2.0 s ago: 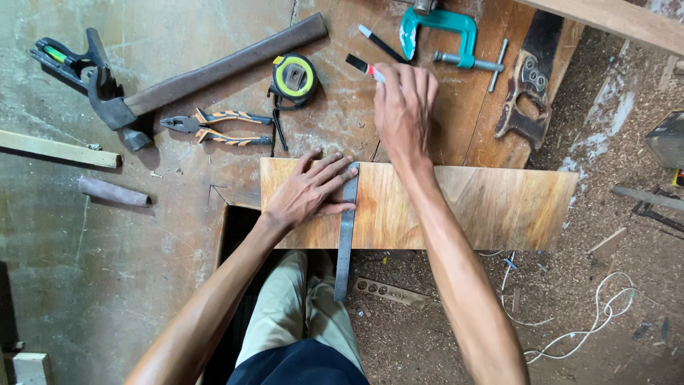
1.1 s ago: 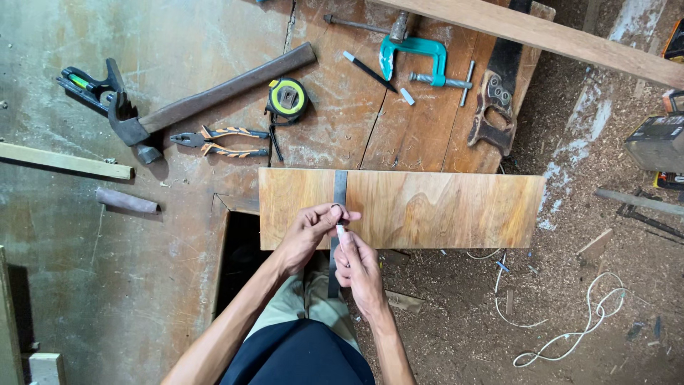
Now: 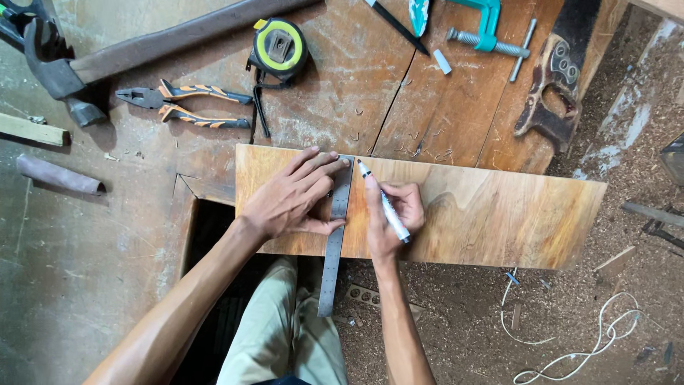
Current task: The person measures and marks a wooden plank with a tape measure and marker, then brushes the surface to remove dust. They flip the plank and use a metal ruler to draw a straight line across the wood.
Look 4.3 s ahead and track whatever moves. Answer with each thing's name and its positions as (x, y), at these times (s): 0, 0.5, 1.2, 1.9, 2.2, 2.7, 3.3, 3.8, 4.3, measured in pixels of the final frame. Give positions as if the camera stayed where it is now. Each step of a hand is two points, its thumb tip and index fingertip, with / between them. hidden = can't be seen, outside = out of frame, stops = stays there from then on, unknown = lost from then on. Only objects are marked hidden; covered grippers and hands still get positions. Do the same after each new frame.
white marker pen: (387, 206) (387, 200) (381, 213) (366, 302) (391, 253) (383, 198) (377, 212) (365, 300) (386, 257)
right hand: (375, 180)/(383, 187) (375, 176)/(379, 188) (370, 189)/(375, 201) (354, 278)/(360, 287) (382, 236)/(385, 234) (372, 180)/(378, 182) (363, 191)/(370, 194) (352, 276)/(357, 282) (376, 245)/(379, 239)

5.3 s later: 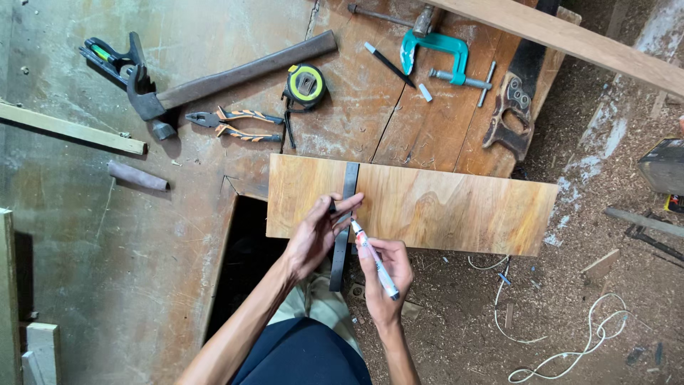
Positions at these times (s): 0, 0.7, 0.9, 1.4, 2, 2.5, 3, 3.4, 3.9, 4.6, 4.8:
wooden plank: (409, 207) (409, 207) (409, 207) (409, 207) (409, 207) (409, 207) (409, 207) (409, 207) (409, 207) (609, 237) (622, 210)
metal ruler: (343, 228) (343, 228) (343, 228) (343, 228) (293, 225) (194, 250) (200, 257) stops
white marker pen: (376, 261) (352, 255) (353, 248) (392, 126) (386, 72) stops
black marker cap: (331, 207) (339, 219) (343, 210) (366, 118) (372, 46) stops
left hand: (324, 198)/(338, 202) (331, 206)/(347, 214) (333, 199)/(348, 209) (329, 257)/(320, 265) (298, 279)/(302, 275) (216, 288)/(209, 293) (287, 232)/(290, 233) (285, 229)/(286, 228) (290, 238)/(288, 236) (349, 256)/(336, 242) (405, 213)/(395, 193)
right hand: (365, 250)/(369, 242) (342, 244)/(351, 241) (344, 235)/(354, 237) (385, 141)/(377, 139) (354, 234)/(352, 230) (340, 255)/(339, 250) (399, 242)/(396, 252) (407, 239)/(395, 241) (401, 241)/(399, 234) (572, 296)/(571, 280) (612, 279)/(577, 285)

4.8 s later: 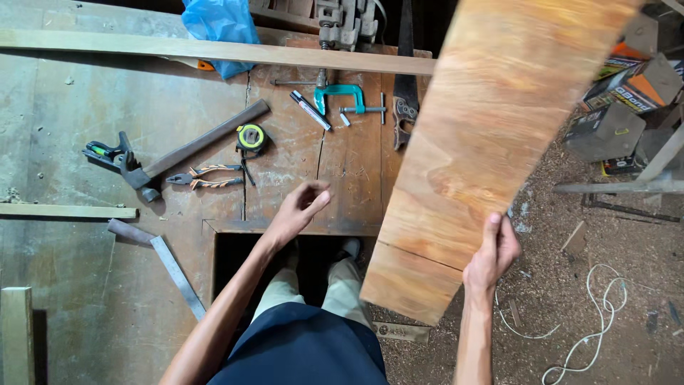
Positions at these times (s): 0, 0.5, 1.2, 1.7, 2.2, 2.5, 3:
wooden plank: (476, 155) (333, 206) (379, 214) (361, 208) (354, 209) (371, 216) (380, 216)
left hand: (326, 197)/(326, 188) (320, 232)/(313, 250) (355, 230)/(362, 231) (345, 225)/(348, 240) (343, 227)/(347, 243) (361, 234)/(366, 251) (370, 233)/(373, 252)
right hand: (495, 213)/(478, 229) (432, 194)/(454, 164) (489, 214)/(486, 224) (471, 204)/(468, 215) (467, 205)/(463, 217) (482, 214)/(479, 223) (491, 211)/(488, 215)

